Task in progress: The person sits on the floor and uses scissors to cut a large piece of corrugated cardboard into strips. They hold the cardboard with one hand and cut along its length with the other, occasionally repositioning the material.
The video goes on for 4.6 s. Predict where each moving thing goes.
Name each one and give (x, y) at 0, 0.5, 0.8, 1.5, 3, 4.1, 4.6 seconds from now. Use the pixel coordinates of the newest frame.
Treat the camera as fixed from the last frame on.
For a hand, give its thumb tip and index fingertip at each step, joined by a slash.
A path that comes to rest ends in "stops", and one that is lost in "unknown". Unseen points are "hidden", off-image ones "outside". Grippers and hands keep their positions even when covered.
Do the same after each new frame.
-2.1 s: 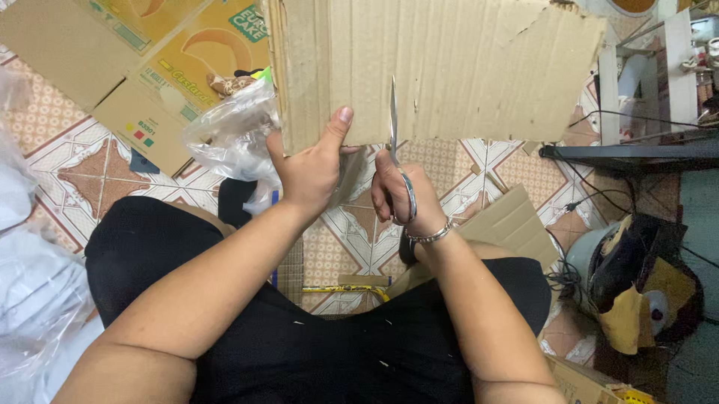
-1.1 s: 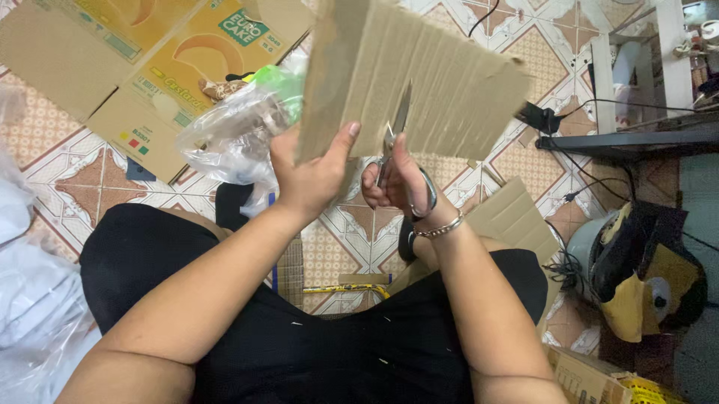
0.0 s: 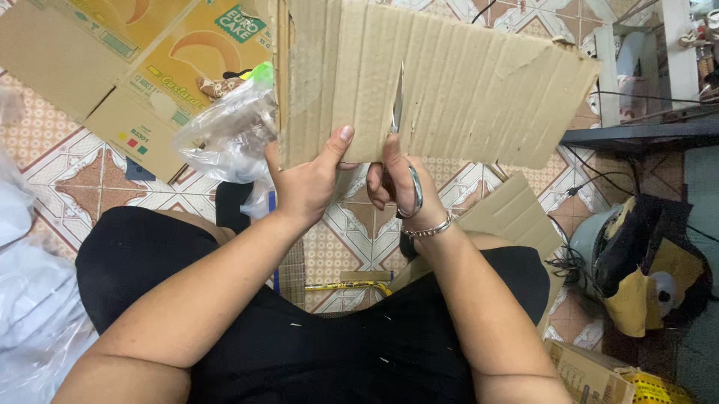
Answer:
large corrugated cardboard sheet: (433, 88) (457, 85) (463, 78) (346, 37) (432, 69) (416, 88) (410, 103)
metal scissors: (397, 135) (398, 137) (395, 143) (368, 163) (376, 149) (385, 143) (388, 148)
left hand: (345, 130)/(342, 125) (330, 122)/(327, 112) (337, 125)/(325, 106) (304, 83)/(290, 62) (344, 117)/(328, 89) (357, 137)/(343, 105) (360, 147)/(343, 109)
right hand: (398, 135)/(376, 186) (380, 136)/(383, 188) (373, 143)/(382, 187) (357, 167)/(371, 199) (390, 145)/(367, 196) (387, 149)/(371, 202) (401, 149)/(367, 201)

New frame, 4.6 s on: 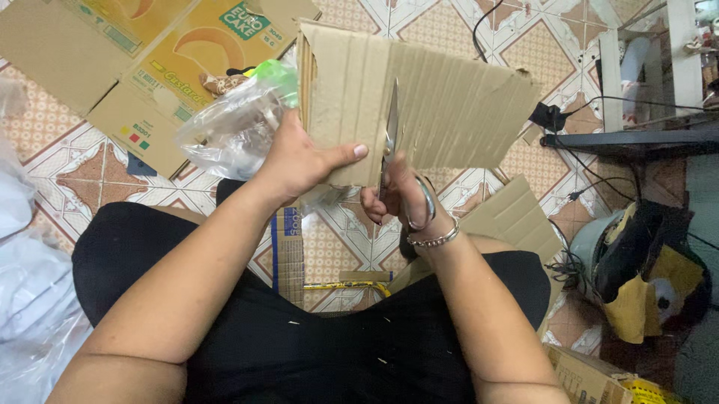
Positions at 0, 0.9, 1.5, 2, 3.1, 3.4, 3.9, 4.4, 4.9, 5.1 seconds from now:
large corrugated cardboard sheet: (413, 103) (338, 18) (312, 67) (306, 74) (333, 87) (324, 91) (333, 92) (315, 89) (251, 63) (264, 74)
metal scissors: (391, 148) (369, 173) (361, 161) (358, 162) (367, 160) (368, 160) (370, 156) (375, 146) (346, 186) (344, 170)
left hand: (363, 147)/(346, 109) (241, 47)/(244, 37) (310, 82)/(306, 67) (312, 88)/(318, 72) (340, 108)/(343, 90) (342, 108)/(343, 93) (346, 110)/(347, 95) (324, 104)/(336, 88) (256, 57)/(235, 38) (285, 77)/(280, 66)
right hand: (404, 150)/(369, 202) (352, 190)/(359, 206) (350, 175)/(360, 199) (366, 171)/(352, 213) (373, 169)/(361, 217) (378, 167)/(359, 212) (367, 164)/(359, 212) (367, 152)/(367, 207) (337, 199)/(350, 221) (333, 178)/(345, 207)

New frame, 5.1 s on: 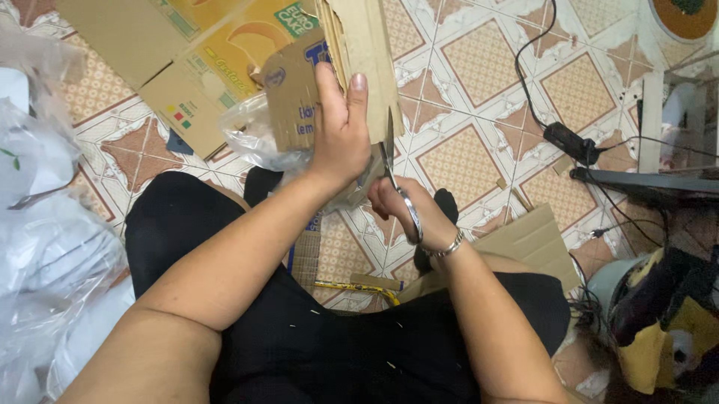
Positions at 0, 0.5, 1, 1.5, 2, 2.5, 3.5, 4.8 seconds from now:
large corrugated cardboard sheet: (337, 74) (348, 73) (365, 78) (372, 88) (394, 94) (385, 87) (407, 51) (255, 48)
metal scissors: (391, 175) (392, 164) (397, 167) (401, 165) (412, 164) (415, 159) (447, 159) (400, 173)
left hand: (357, 79)/(351, 68) (372, 79)/(368, 101) (382, 92)/(380, 112) (394, 102)/(387, 124) (405, 116)/(396, 132) (408, 122)/(396, 142) (352, 88)/(357, 95) (382, 105)/(381, 111)
right hand: (380, 181)/(385, 210) (378, 173)/(388, 221) (388, 170)/(382, 218) (414, 167)/(381, 211) (403, 166)/(391, 216) (404, 164)/(389, 205) (423, 163)/(422, 180) (381, 175)/(381, 183)

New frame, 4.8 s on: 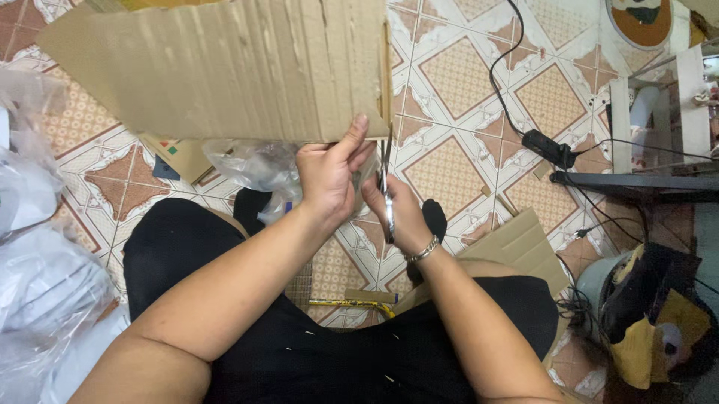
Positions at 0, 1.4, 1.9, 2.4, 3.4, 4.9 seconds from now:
large corrugated cardboard sheet: (236, 70) (311, 81) (309, 83) (322, 91) (323, 95) (226, 83)
metal scissors: (384, 182) (417, 162) (424, 165) (445, 152) (465, 139) (402, 186)
left hand: (362, 119)/(361, 124) (396, 155)/(392, 165) (405, 167)/(400, 187) (413, 184)/(408, 180) (414, 198)/(409, 194) (356, 116)/(349, 102)
right hand: (365, 185)/(366, 193) (406, 163)/(391, 208) (416, 162)/(389, 203) (440, 147)/(412, 191) (467, 139)/(422, 172) (382, 194)/(390, 214)

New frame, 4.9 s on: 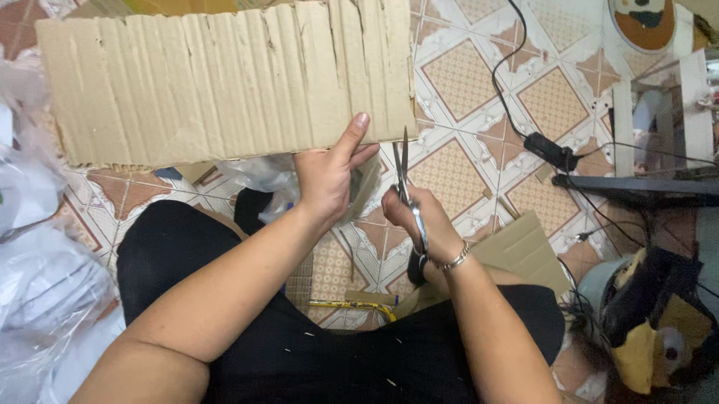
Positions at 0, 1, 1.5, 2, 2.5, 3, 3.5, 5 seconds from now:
large corrugated cardboard sheet: (230, 85) (246, 96) (254, 87) (262, 92) (252, 85) (276, 79) (243, 73) (233, 95)
metal scissors: (404, 191) (414, 177) (417, 174) (423, 166) (416, 162) (503, 157) (471, 168) (394, 176)
narrow cardboard strip: hidden hidden hidden hidden hidden (454, 99) (435, 168) (359, 250)
left hand: (360, 121)/(353, 106) (382, 136)/(382, 130) (386, 139)/(386, 133) (394, 149)/(393, 149) (382, 140)/(375, 129) (390, 147)/(386, 132) (379, 138)/(377, 127) (379, 135)/(374, 135)
right hand: (384, 199)/(392, 218) (401, 175)/(397, 217) (404, 172)/(403, 222) (414, 168)/(399, 216) (412, 167)/(400, 216) (457, 149)/(460, 169) (441, 168)/(460, 189) (383, 181)/(379, 211)

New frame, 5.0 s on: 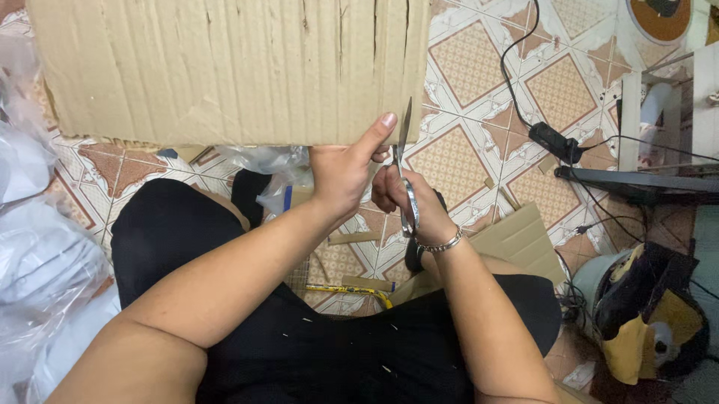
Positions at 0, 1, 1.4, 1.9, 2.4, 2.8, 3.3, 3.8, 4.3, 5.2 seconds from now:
large corrugated cardboard sheet: (234, 67) (254, 65) (233, 60) (267, 59) (260, 59) (259, 58) (241, 48) (293, 65) (233, 62) (234, 69)
metal scissors: (400, 163) (402, 161) (406, 157) (415, 158) (421, 153) (419, 152) (432, 160) (490, 144) (396, 180) (406, 157)
left hand: (388, 119)/(381, 118) (393, 125)/(390, 126) (395, 125)/(390, 131) (406, 140)/(403, 130) (407, 143)/(405, 152) (405, 141)/(399, 154) (378, 109)/(371, 112) (387, 130)/(395, 124) (367, 104)/(365, 92) (384, 120)/(382, 113)
right hand: (389, 167)/(382, 198) (389, 162)/(389, 211) (409, 157)/(386, 207) (433, 155)/(392, 203) (420, 156)/(389, 193) (406, 153)/(397, 207) (439, 149)/(411, 189) (434, 145)/(435, 147) (379, 190)/(381, 209) (403, 163)/(386, 206)

